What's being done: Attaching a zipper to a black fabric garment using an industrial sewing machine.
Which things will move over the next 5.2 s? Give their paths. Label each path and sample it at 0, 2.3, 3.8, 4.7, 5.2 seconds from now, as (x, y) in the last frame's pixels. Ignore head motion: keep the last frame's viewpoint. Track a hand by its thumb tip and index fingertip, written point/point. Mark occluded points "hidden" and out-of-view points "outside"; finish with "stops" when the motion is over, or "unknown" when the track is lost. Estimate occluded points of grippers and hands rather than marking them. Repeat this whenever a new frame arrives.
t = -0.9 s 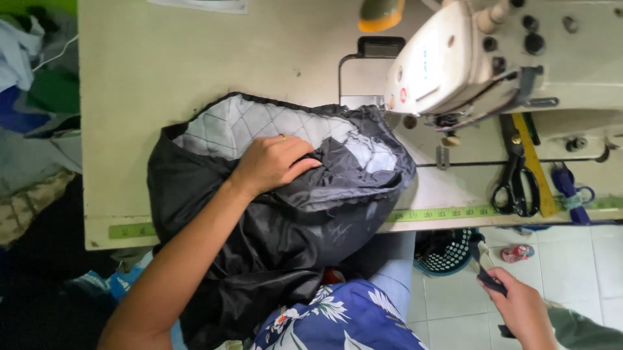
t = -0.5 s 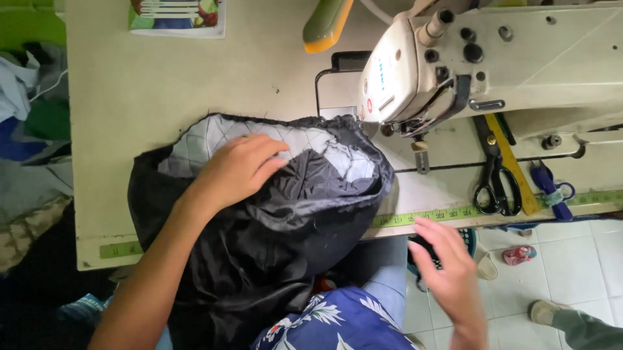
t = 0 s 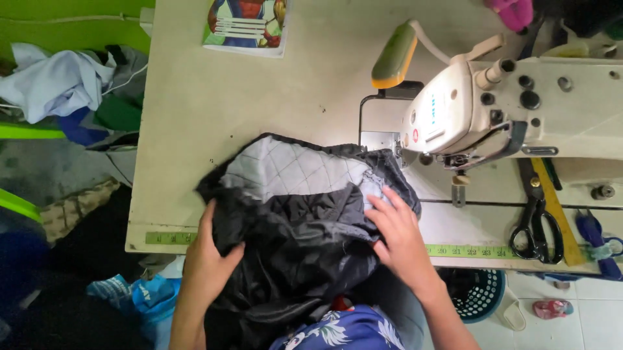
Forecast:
black garment with grey quilted lining: (302, 233) (226, 150) stops
long black zipper: hidden (114, 58) (313, 215) (381, 240) (485, 258)
left hand: (241, 246)/(212, 200) (49, 20)/(64, 21) (269, 152)/(272, 154) (356, 264)/(347, 277) (333, 230)/(338, 224)
right hand: (378, 240)/(367, 215) (462, 201)/(469, 183) (358, 268)/(358, 275) (401, 225)/(403, 222) outside

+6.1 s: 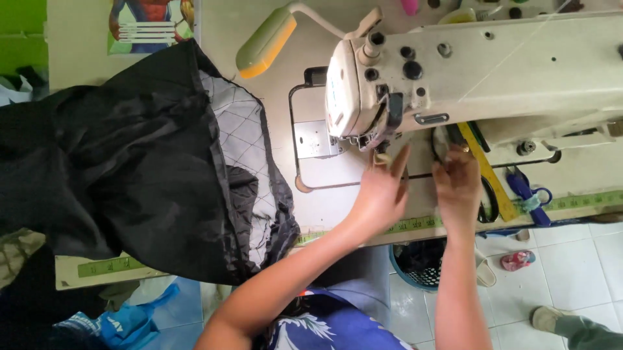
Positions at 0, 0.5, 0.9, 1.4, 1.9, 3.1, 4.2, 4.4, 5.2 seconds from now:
black garment with grey quilted lining: (146, 165) (139, 175) (142, 185) (135, 183) (143, 199) (179, 224) (142, 218) (143, 220) (178, 211)
long black zipper: (443, 141) (325, 92) stops
left hand: (399, 187)/(405, 152) (245, 217)/(234, 190) (213, 245)/(219, 218) (199, 179)/(197, 160) (82, 191)/(79, 177) (141, 172)/(161, 149) (218, 206)/(197, 175) (205, 204)/(212, 199) (26, 178)/(45, 174)
right hand: (436, 167)/(452, 157) (390, 167)/(406, 134) (289, 213)/(284, 204) (256, 234)/(250, 220) (230, 218)/(227, 200) (232, 273)/(243, 274) (239, 159)/(237, 149) (197, 176)/(186, 156) (275, 242)/(271, 200)

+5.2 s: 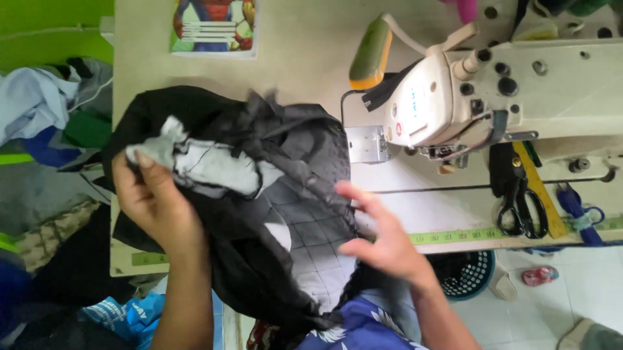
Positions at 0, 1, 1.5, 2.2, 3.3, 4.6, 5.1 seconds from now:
left hand: (145, 157)/(155, 154) (315, 125)/(312, 113) (320, 116)/(317, 105) (329, 135)/(335, 126) (344, 176)/(341, 166) stops
right hand: (353, 234)/(342, 192) (339, 229)/(333, 216) (360, 216)/(359, 196) (356, 166)/(353, 162) (358, 186)/(364, 171) (365, 159)/(361, 163) (372, 163)/(370, 168)

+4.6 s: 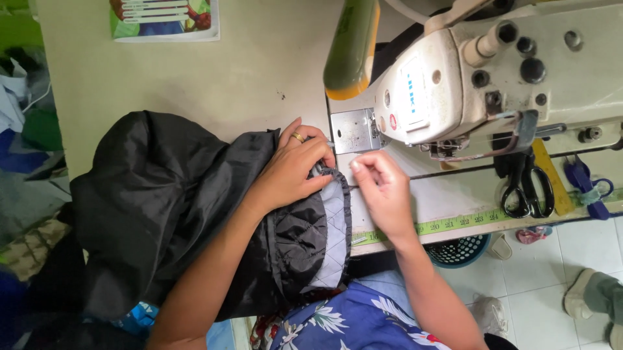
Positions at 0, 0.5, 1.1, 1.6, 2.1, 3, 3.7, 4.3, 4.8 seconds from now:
black garment with grey quilted lining: (204, 214) (209, 212) (210, 213) (216, 214) (217, 214) (195, 221) (148, 276) (160, 276) (141, 279)
left hand: (333, 177)/(327, 166) (335, 176)/(327, 165) (335, 176)/(327, 166) (339, 174)/(335, 169) (340, 173)/(338, 168) (334, 169)/(330, 161) (317, 157)/(311, 156) (284, 126)/(275, 118) (277, 151)/(269, 132)
right hand: (355, 162)/(351, 166) (364, 165)/(361, 171) (347, 166)/(345, 167) (353, 179)/(353, 178) (362, 193)/(363, 193) (365, 205)/(365, 210) unknown

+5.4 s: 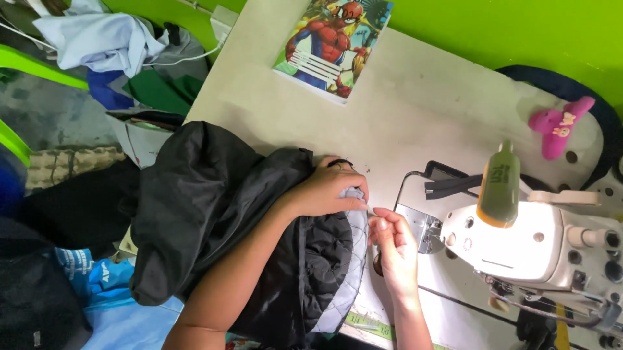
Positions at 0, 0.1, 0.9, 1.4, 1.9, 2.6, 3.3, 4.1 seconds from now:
black garment with grey quilted lining: (248, 224) (249, 222) (247, 221) (244, 220) (245, 217) (260, 241) (261, 303) (299, 320)
left hand: (367, 206)/(361, 201) (368, 206)/(361, 200) (366, 200)/(359, 195) (366, 197)/(360, 195) (369, 196)/(361, 193) (364, 184)/(384, 178) (266, 333)/(259, 332) (228, 265)/(207, 232)
right hand: (381, 222)/(375, 212) (375, 220)/(369, 215) (353, 225)/(355, 220) (356, 221)/(353, 221) (361, 227)/(354, 232) outside (322, 280)/(345, 256) (391, 331)/(402, 312)

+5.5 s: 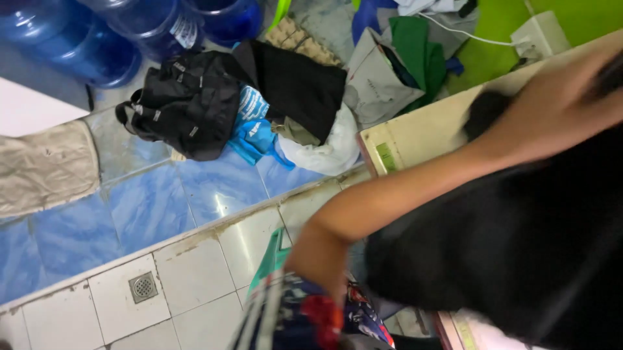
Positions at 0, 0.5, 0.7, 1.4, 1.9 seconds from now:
black garment with grey quilted lining: (516, 233) (540, 196) (529, 208) (585, 228) (583, 220)
left hand: outside (447, 165)/(459, 124) (416, 188)/(429, 141) (500, 274)/(534, 253) (516, 269)/(542, 252)

